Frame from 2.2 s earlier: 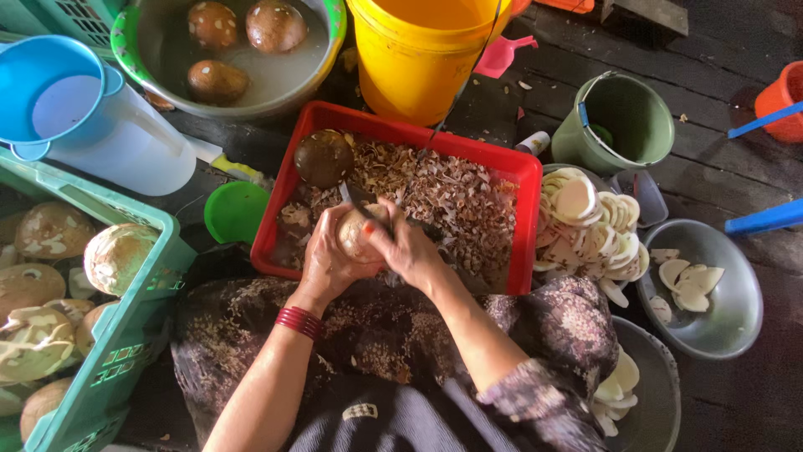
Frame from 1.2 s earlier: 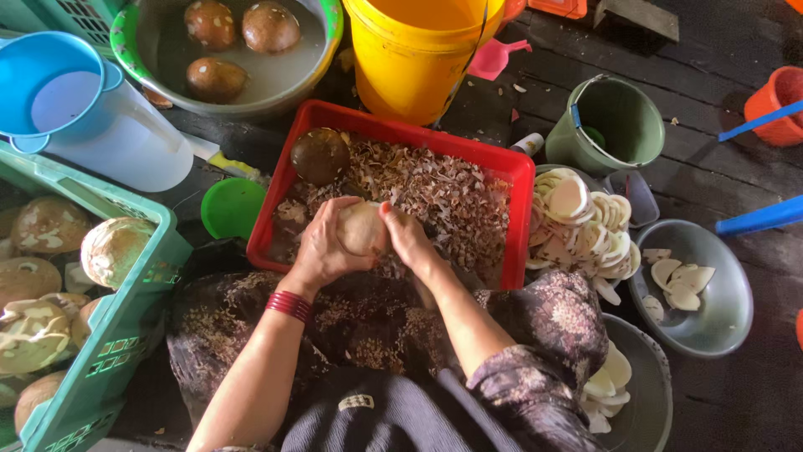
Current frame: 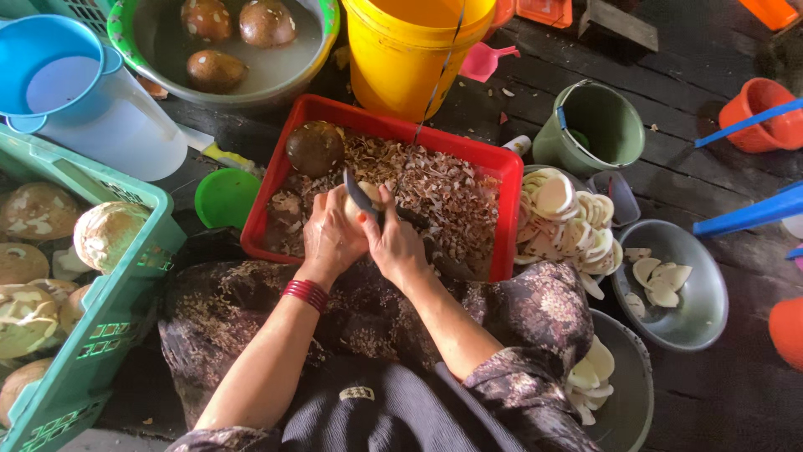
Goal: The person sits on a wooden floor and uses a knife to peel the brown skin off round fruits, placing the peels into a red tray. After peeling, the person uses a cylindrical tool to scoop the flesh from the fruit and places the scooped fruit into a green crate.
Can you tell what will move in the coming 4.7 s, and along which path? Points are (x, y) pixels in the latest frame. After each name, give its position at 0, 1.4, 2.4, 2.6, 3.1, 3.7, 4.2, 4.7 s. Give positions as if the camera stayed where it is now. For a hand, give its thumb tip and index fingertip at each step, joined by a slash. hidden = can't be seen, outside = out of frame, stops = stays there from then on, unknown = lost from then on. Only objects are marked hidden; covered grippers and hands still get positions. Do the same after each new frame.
large wooden-handled knife: (368, 208) (365, 230) (378, 221) (367, 231) (365, 244) (356, 224) (361, 220) (362, 201)
left hand: (377, 232)/(343, 186) (374, 227)/(350, 184) (382, 254)/(344, 184) (383, 242)/(359, 186) (322, 221)/(349, 186) (376, 231)/(353, 189) (379, 240)/(358, 192) (372, 247)/(362, 194)
right hand: (368, 216)/(389, 187) (361, 239)/(391, 201) (384, 227)/(398, 209) (365, 235)/(394, 202) (360, 252)/(387, 203) (356, 228)/(383, 196) (363, 220)/(385, 202) (374, 214)/(393, 206)

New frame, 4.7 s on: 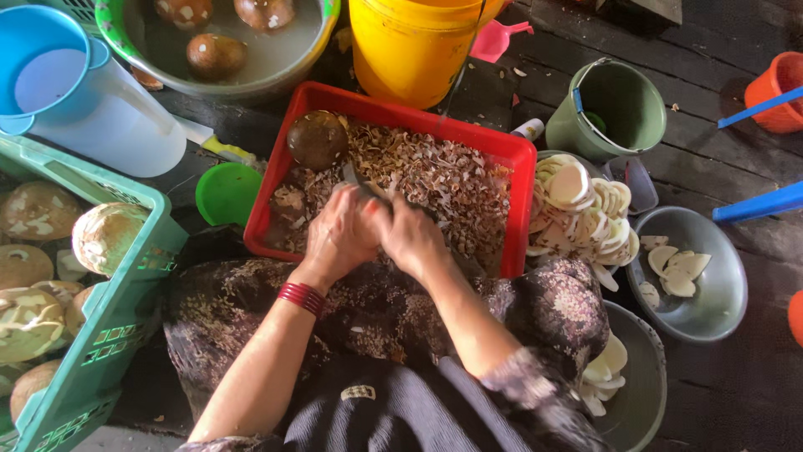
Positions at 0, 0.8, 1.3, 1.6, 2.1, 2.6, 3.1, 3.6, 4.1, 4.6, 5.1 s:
large wooden-handled knife: (368, 193) (367, 204) (409, 252) (373, 219) (424, 268) (417, 272) (370, 237) (366, 213) (418, 237) (389, 218) (360, 219)
left hand: (379, 243)/(368, 188) (389, 242)/(361, 182) (384, 249)/(367, 187) (320, 210)/(364, 184) (381, 254)/(376, 192) (386, 236)/(348, 191) (382, 233)/(353, 179) (373, 220)/(336, 177) (378, 240)/(332, 183) (376, 246)/(343, 183) (375, 227)/(346, 182)
right hand: (381, 207)/(399, 198) (377, 215)/(395, 192) (399, 191)/(379, 203) (371, 220)/(391, 184) (388, 179)/(367, 200) (396, 192)/(390, 187) (364, 249)/(394, 196) (360, 214)/(384, 204) (415, 188)/(400, 191) (379, 225)/(381, 197) (368, 233)/(388, 196)

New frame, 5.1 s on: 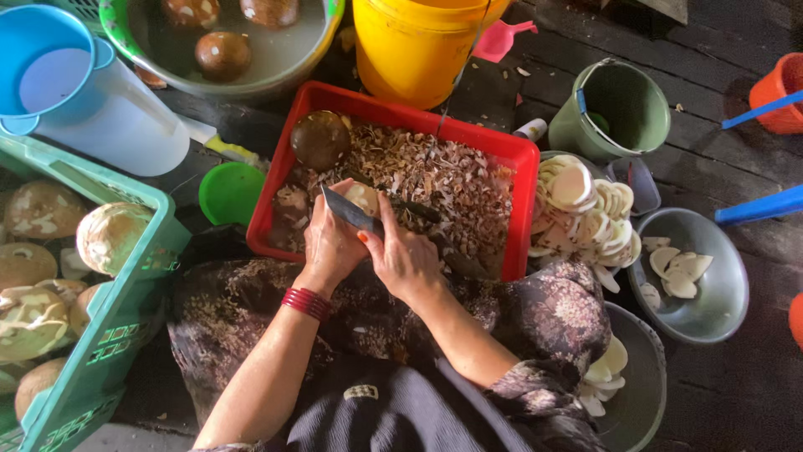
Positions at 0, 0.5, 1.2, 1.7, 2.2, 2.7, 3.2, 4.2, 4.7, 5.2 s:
round tan fruit: (360, 203) (360, 211) (353, 211) (299, 203) (298, 204) (274, 188) (279, 190) (401, 237) (387, 238) (387, 238)
large wooden-handled knife: (360, 220) (444, 152) (464, 166) stops
small dark knife: (419, 211) (419, 211) (419, 211) (419, 211) (419, 211) (419, 211) (419, 211) hidden hidden (398, 162)
short cylindrical ring tool: hidden hidden hidden (370, 228) (457, 257) (405, 240) (369, 214) (389, 262) hidden hidden
left hand: (375, 228)/(346, 183) (374, 246)/(353, 177) (373, 242)/(337, 183) (287, 203)/(295, 191) (287, 204)/(266, 198) (288, 186)/(239, 177) (287, 192)/(246, 176) (401, 282)/(381, 213) (364, 377)/(379, 362) (367, 243)/(347, 196)
right hand: (369, 234)/(388, 197) (439, 179)/(456, 157) (437, 223)/(432, 183) (358, 241)/(362, 193) (443, 277)/(457, 233) (388, 268)/(404, 220) (356, 246)/(373, 198) (404, 218)/(400, 197) (400, 226)/(405, 197) (422, 198)/(423, 201)

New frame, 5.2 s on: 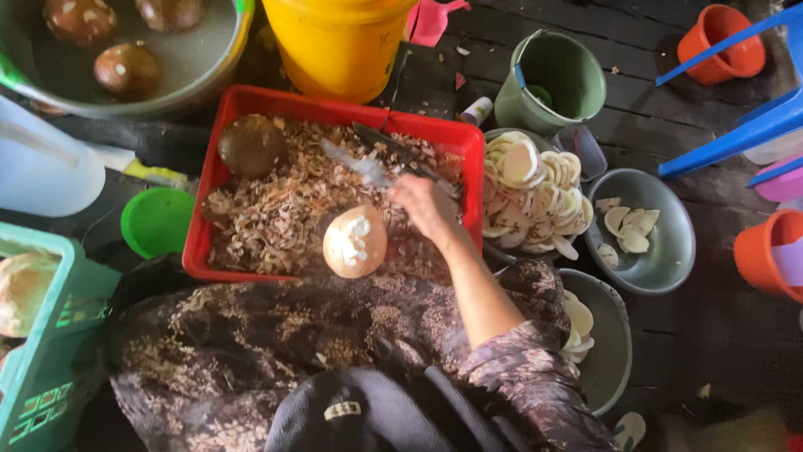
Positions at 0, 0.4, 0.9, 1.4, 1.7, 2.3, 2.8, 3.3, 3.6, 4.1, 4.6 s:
round tan fruit: (355, 242) (366, 237) (369, 234) (358, 243) (367, 239) (386, 246) (381, 236) (382, 246) (382, 244) (376, 236) (376, 243)
small dark knife: (360, 167) (421, 166) (379, 197) (332, 232) (339, 244) (395, 195) hidden hidden hidden (385, 209) (383, 229)
left hand: (337, 257)/(309, 211) (388, 270)/(346, 196) (386, 259)/(365, 203) (386, 262)/(365, 215) (383, 262)/(378, 219) (379, 273)/(389, 219) (389, 268)/(378, 217) (394, 263)/(380, 208) (397, 260)/(370, 212) (376, 251)/(374, 209) (392, 262)/(367, 212)
right hand: (392, 197)/(394, 201) (413, 191)/(409, 174) (377, 244)/(372, 240) (362, 242)/(361, 235) (367, 233)/(370, 224) (403, 211)/(391, 214) (394, 218)/(389, 217) (397, 253)/(396, 243) (406, 236)/(398, 234) (390, 245)/(393, 234) (388, 247)/(385, 232)

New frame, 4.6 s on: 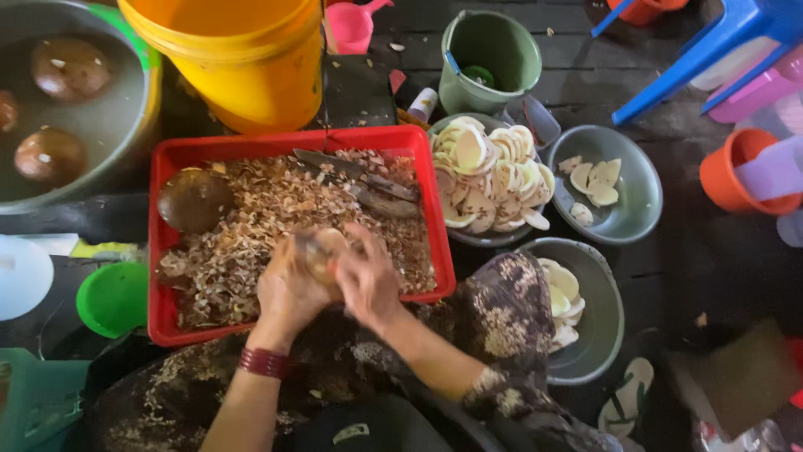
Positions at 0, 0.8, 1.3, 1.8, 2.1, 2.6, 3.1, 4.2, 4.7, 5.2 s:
round tan fruit: (324, 256) (322, 257) (325, 258) (333, 270) (337, 270) (332, 255) (332, 261) (335, 269) (326, 264) (321, 263)
small dark knife: (314, 249) (292, 263) (308, 244) (324, 225) (334, 213) (318, 241) (301, 272) (351, 219) (341, 212) (341, 214)
left hand: (344, 273)/(307, 227) (343, 280)/(304, 232) (336, 283)/(313, 240) (347, 292)/(317, 241) (346, 289)/(321, 244) (354, 282)/(314, 235) (350, 270)/(324, 232) (346, 296)/(325, 233) (344, 291)/(307, 232) (341, 292)/(306, 231)
right hand: (337, 259)/(331, 244) (337, 278)/(332, 265) (338, 245)/(335, 242) (341, 243)/(345, 238) (343, 241)/(337, 238) (356, 244)/(355, 243) (341, 266)/(339, 261) (352, 239)/(347, 227) (349, 231)/(338, 229) (351, 234)/(340, 231)

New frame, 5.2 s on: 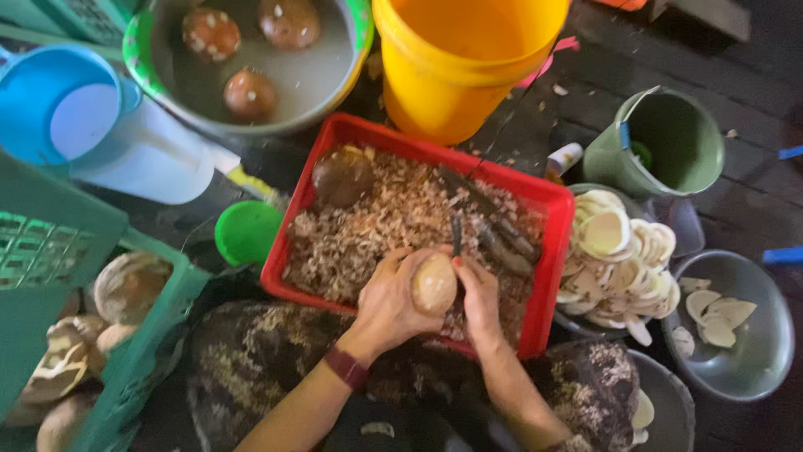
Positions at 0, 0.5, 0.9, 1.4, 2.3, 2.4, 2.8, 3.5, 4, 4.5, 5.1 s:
round tan fruit: (433, 284) (439, 277) (428, 277) (435, 281) (421, 269) (423, 261) (421, 249) (419, 272) (419, 251) (436, 272) (423, 264)
small dark knife: (457, 239) (468, 227) (447, 241) (445, 249) (396, 287) (400, 283) (415, 266) (440, 240) (443, 235) (446, 231) (448, 224)
left hand: (439, 318)/(432, 249) (440, 317)/(424, 248) (433, 318)/(421, 253) (436, 314)/(428, 247) (430, 296)/(413, 232) (419, 295)/(416, 237) (440, 292)/(415, 228) (436, 299)/(426, 242) (431, 307)/(421, 235) (437, 316)/(437, 255) outside
right hand: (458, 262)/(447, 253) (471, 256)/(460, 249) (444, 269)/(438, 255) (455, 267)/(457, 247) (418, 294)/(425, 279) (442, 273)/(440, 274) (443, 273)/(443, 264) (444, 254)/(444, 248) (423, 274)/(426, 263) (450, 244)/(444, 241) (460, 246)/(457, 241)

